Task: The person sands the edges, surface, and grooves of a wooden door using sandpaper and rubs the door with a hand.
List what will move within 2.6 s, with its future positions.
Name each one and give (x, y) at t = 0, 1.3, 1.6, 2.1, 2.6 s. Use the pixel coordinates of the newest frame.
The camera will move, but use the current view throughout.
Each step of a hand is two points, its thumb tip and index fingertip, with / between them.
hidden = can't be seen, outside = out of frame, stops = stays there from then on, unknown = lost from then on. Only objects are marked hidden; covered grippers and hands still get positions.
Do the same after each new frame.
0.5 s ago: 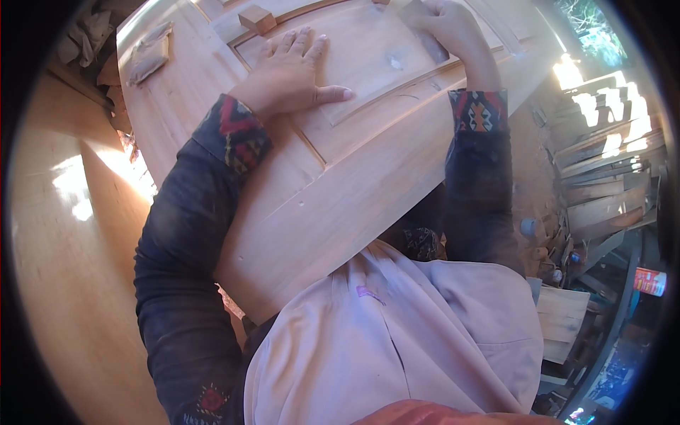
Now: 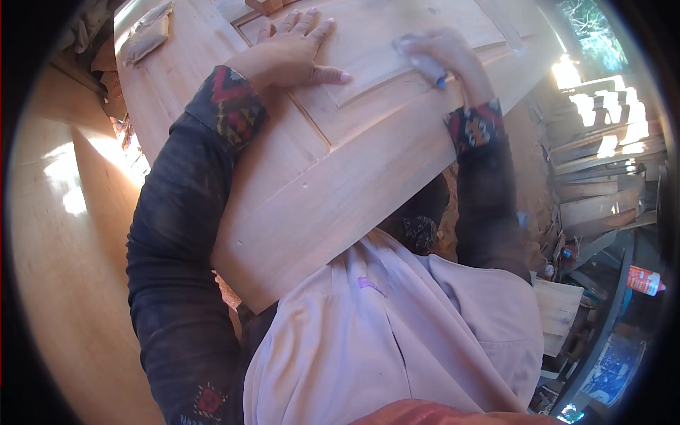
gray sandpaper wrapped around a blue block: (423, 63) (395, 79) (380, 77) (385, 72) (390, 70)
left hand: (344, 85)/(326, 22) (314, 43)/(319, 21) stops
right hand: (404, 46)/(413, 49) (360, 72)/(376, 71) (345, 70)/(364, 69) (349, 67)/(365, 69) (357, 65)/(370, 65)

